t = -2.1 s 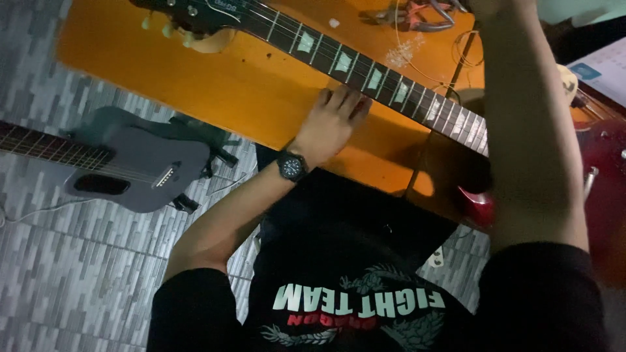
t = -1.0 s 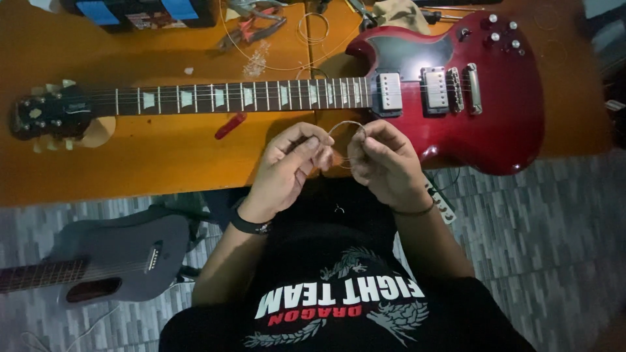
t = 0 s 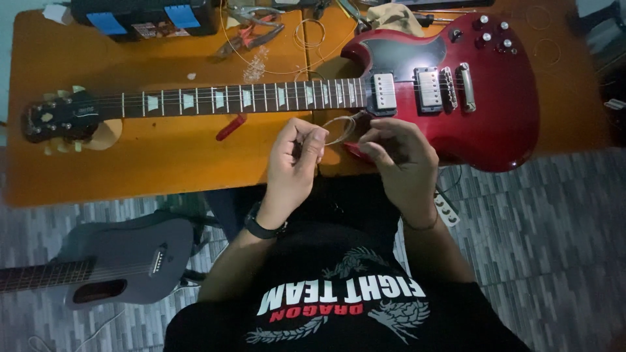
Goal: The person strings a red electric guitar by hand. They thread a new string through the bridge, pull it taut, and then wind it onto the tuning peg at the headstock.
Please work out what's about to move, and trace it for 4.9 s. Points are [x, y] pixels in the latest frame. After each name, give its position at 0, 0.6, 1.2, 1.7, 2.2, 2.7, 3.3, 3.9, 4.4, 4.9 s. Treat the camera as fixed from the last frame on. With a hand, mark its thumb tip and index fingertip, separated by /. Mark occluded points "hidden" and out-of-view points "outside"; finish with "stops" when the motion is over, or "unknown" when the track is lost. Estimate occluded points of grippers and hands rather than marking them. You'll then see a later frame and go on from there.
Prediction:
thin metal guitar string: [338, 130] [345, 144] [344, 139] [347, 143] [337, 138] [340, 166] [336, 182] [337, 150] [327, 146] [357, 137]
left hand: [317, 130]/[323, 136] [335, 143]/[342, 151] [327, 133]/[329, 140] [343, 154]/[342, 165] [316, 137]/[324, 134] [328, 162]/[326, 153] [332, 182]/[329, 119] [292, 156]/[296, 149] [310, 142]/[314, 140] [347, 145]/[343, 143]
right hand: [367, 138]/[370, 124] [344, 136]/[340, 136] [356, 151]/[357, 146] [349, 132]/[342, 128] [344, 144]/[351, 126] [362, 170]/[355, 169] [448, 131]/[443, 126] [527, 143]/[529, 144] [363, 176]/[355, 148] [381, 141]/[374, 135]

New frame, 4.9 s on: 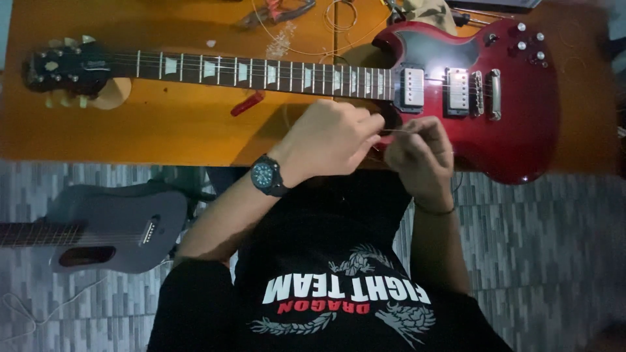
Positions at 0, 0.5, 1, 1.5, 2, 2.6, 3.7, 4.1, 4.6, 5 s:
thin metal guitar string: [387, 131] [379, 150] [350, 124] [406, 133] [463, 142] [396, 138] [382, 175] [447, 141] [510, 109] [500, 97]
left hand: [378, 138]/[373, 135] [348, 168]/[363, 169] [309, 140]/[332, 104] [311, 154]/[312, 141] [444, 137]/[453, 123] [222, 64]/[224, 73] [325, 116]/[328, 120] [427, 217]/[438, 214] [466, 98]/[475, 93] [472, 103]/[485, 91]
right hand: [410, 138]/[403, 132] [453, 141]/[445, 146] [469, 123]/[461, 128] [582, 146]/[597, 117] [515, 141]/[506, 135] [599, 149]/[576, 151] outside [594, 158]/[586, 140] [516, 106]/[514, 106] [510, 96]/[507, 98]

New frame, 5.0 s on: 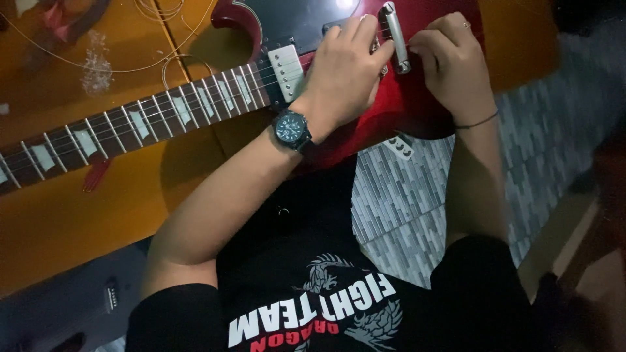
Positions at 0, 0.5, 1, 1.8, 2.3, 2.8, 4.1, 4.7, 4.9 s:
left hand: [376, 64]/[386, 45] [382, 66]/[384, 51] [379, 67]/[383, 51] [382, 70]/[382, 55] [382, 76]/[384, 51] [384, 75]/[384, 51] [380, 87]/[383, 51] stops

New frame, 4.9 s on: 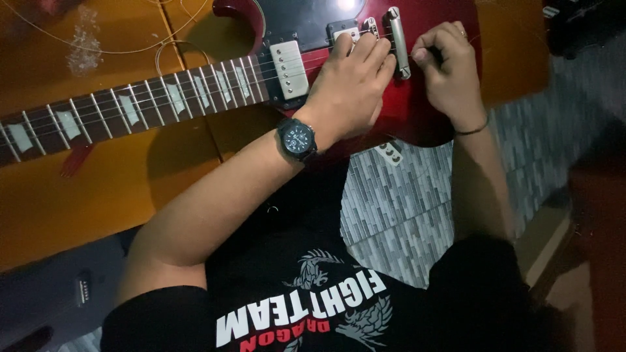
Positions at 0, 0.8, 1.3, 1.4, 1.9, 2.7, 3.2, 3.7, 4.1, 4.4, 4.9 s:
thin metal guitar string: [410, 53] [410, 55] [406, 51] [407, 52] [419, 71] [409, 84] [419, 88] [438, 68] [426, 55] [426, 53] [420, 55]
left hand: [380, 94]/[386, 58] [374, 76]/[374, 71] [373, 82]/[377, 68] [376, 78]/[380, 66] [408, 70]/[419, 64] [405, 92]/[410, 87] [416, 86]/[422, 81] [433, 70]/[429, 70] [420, 56]/[416, 56] [384, 60]/[389, 50] [391, 69]/[399, 58]
right hand: [419, 51]/[417, 57] [422, 48]/[414, 52] [422, 37]/[413, 47] [419, 39]/[414, 48] [422, 75]/[415, 73] [411, 94]/[407, 86] [426, 91]/[416, 90] [442, 68]/[443, 65] [429, 53]/[429, 55] [430, 54]/[433, 53] [425, 49]/[428, 50]

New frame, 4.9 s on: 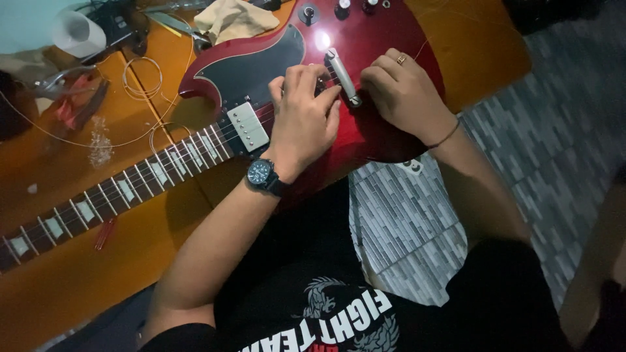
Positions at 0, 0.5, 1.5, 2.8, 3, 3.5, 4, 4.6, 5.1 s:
thin metal guitar string: [360, 84] [354, 80] [363, 80] [355, 85] [356, 80] [351, 81] [359, 82] [357, 78] [333, 73]
left hand: [336, 103]/[341, 92] [337, 102]/[342, 95] [338, 108]/[342, 94] [339, 102]/[336, 96] [341, 100]/[336, 96] [339, 90]/[342, 89] [335, 88]/[339, 89] [343, 85]/[347, 87] [314, 84]/[318, 74]
right hand: [364, 78]/[365, 79] [358, 76]/[359, 79] [372, 76]/[370, 77] [361, 82]/[358, 84] [362, 80]/[356, 77] [359, 85]/[351, 71] [370, 77]/[362, 79] [364, 79]/[360, 80] [366, 82]/[366, 74]

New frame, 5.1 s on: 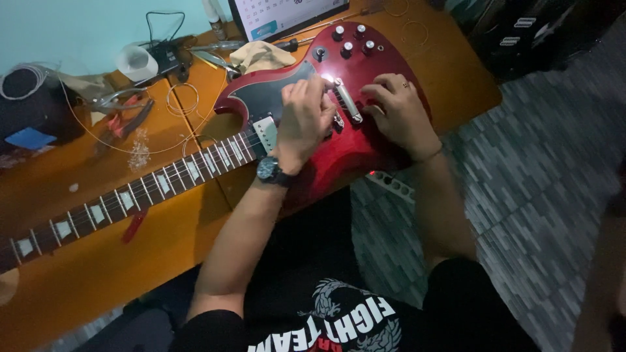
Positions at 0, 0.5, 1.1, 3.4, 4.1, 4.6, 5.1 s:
thin metal guitar string: [340, 94] [332, 92] [326, 101] [180, 182] [142, 200] [68, 230] [33, 255]
left hand: [326, 100]/[329, 93] [321, 82]/[322, 76] [346, 120]/[340, 67] [8, 231]/[3, 254] outside outside outside
right hand: [366, 103]/[366, 96] [361, 104]/[357, 101] [336, 122]/[328, 105] [344, 138]/[338, 114] [225, 174]/[214, 175] [55, 252]/[46, 249] outside

